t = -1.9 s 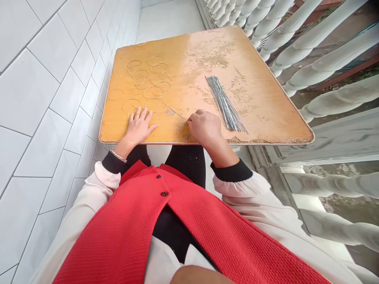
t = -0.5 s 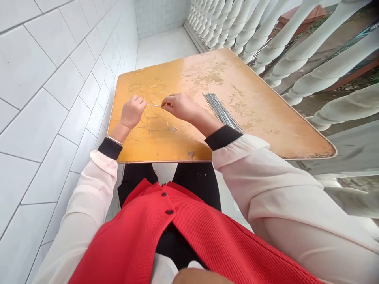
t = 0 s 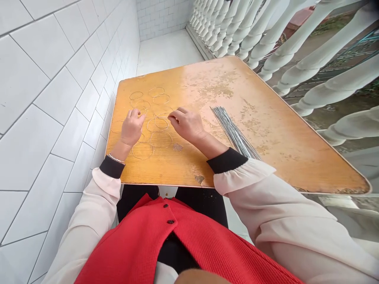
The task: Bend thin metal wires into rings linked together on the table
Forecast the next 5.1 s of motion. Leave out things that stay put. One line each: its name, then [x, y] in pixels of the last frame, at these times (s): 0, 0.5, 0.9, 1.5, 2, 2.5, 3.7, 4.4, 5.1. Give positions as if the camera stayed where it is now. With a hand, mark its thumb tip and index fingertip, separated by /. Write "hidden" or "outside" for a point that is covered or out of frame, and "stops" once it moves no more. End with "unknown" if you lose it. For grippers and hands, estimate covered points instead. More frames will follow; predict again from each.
thin metal wire: [156, 115] [156, 107] [157, 105] [158, 105] [158, 107] [157, 107] [160, 115] stops
left hand: [139, 117]/[144, 121] [140, 113]/[141, 116] [143, 114]/[143, 115] [144, 114]/[144, 122] [144, 106]/[141, 121] [145, 118]/[149, 119] [150, 121]/[154, 123] stops
right hand: [171, 115]/[168, 119] [170, 115]/[171, 118] [165, 111]/[169, 116] [169, 112]/[173, 116] [170, 110]/[175, 114] [167, 119]/[163, 120] [168, 117]/[165, 118] [166, 116]/[162, 116] [163, 119]/[162, 118]

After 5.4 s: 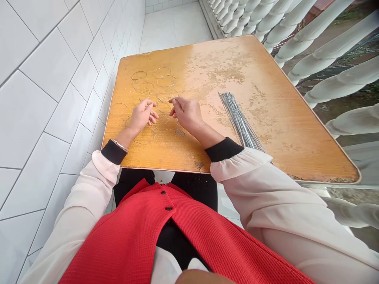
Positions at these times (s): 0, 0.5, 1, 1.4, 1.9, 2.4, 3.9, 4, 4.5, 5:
thin metal wire: [165, 99] [168, 92] [164, 91] [163, 93] [164, 91] [161, 100] [164, 106] [163, 106] [161, 108] [163, 104]
left hand: [151, 104]/[155, 106] [157, 108]/[162, 110] [153, 104]/[156, 103] [153, 103]/[157, 104] [151, 104]/[155, 105] [148, 101]/[152, 102] [159, 116]/[159, 117] [158, 117]/[158, 118] [150, 101]/[152, 101] [153, 103]/[157, 106]
right hand: [170, 99]/[167, 105] [173, 92]/[169, 101] [169, 105]/[168, 103] [168, 107]/[166, 103] [172, 100]/[170, 100] [168, 106]/[168, 105] [170, 102]/[170, 103] stops

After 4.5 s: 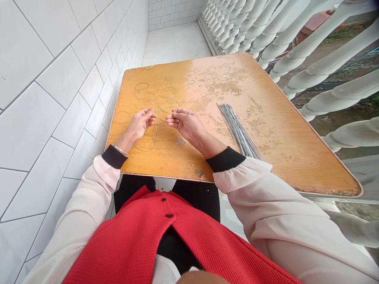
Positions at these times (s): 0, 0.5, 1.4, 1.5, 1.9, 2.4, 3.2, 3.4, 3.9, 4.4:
thin metal wire: [162, 117] [165, 114] [161, 102] [160, 104] [164, 112] [165, 111] [167, 108] [166, 110] stops
left hand: [152, 110]/[154, 110] [154, 112]/[159, 115] [148, 107]/[150, 114] [147, 104]/[148, 109] [159, 112]/[160, 116] [155, 108]/[156, 114] [155, 112]/[158, 116] [156, 107]/[159, 115] [153, 109]/[156, 113] [152, 110]/[155, 106]
right hand: [172, 115]/[173, 113] [172, 113]/[172, 112] [177, 108]/[175, 110] [174, 110]/[172, 113] [165, 114]/[169, 117] [172, 108]/[170, 112] [175, 109]/[173, 110] [173, 108]/[172, 113] [171, 111]/[168, 114] [174, 109]/[171, 112]

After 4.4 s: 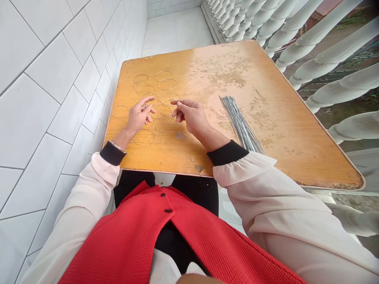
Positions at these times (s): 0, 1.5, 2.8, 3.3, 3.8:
left hand: [152, 104]/[154, 100] [154, 102]/[159, 108] [146, 94]/[156, 110] [148, 100]/[149, 104] [156, 104]/[157, 109]
right hand: [174, 102]/[171, 105] [160, 113]/[159, 113] [162, 107]/[163, 112] [169, 105]/[169, 110] [173, 104]/[170, 107]

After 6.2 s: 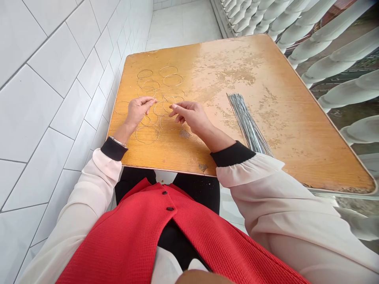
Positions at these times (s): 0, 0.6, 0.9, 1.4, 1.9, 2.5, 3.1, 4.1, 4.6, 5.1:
thin metal wire: [164, 105] [165, 106] [166, 104] [167, 106] [168, 105] [170, 109] [170, 110] [186, 99] [167, 110] [166, 100]
left hand: [156, 100]/[158, 104] [160, 103]/[160, 107] [158, 96]/[160, 106] [163, 100]/[164, 112] [162, 107]/[163, 109] [167, 111]/[171, 110] [163, 105]/[166, 108] [171, 117]/[175, 107] [164, 109]/[166, 108] [154, 100]/[153, 103]
right hand: [168, 106]/[170, 110] [167, 105]/[168, 110] [171, 104]/[170, 107] [170, 108]/[168, 110] [172, 103]/[170, 108] [171, 102]/[169, 108] [176, 99]/[175, 105] [180, 101]/[182, 100] [169, 108]/[166, 110] [175, 102]/[175, 105]

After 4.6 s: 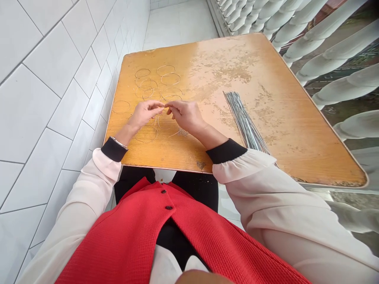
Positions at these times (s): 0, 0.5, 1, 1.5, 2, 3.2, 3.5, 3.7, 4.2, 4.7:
thin metal wire: [165, 109] [164, 99] [165, 103] [163, 105] [165, 107] [162, 109] [160, 113] [159, 114] stops
left hand: [161, 108]/[164, 107] [152, 99]/[151, 103] [159, 100]/[157, 104] [156, 101]/[154, 103] [154, 100]/[154, 103] [156, 103]/[156, 99] [151, 105]/[158, 100] [151, 106]/[157, 102] [160, 107]/[165, 105] [160, 103]/[161, 103]
right hand: [167, 107]/[164, 109] [173, 101]/[172, 104] [172, 103]/[170, 101] [171, 102]/[169, 104] [172, 104]/[170, 102] [164, 115]/[166, 114] [161, 117]/[164, 115] [161, 118]/[163, 116] [157, 118]/[159, 118] [158, 115]/[158, 115]

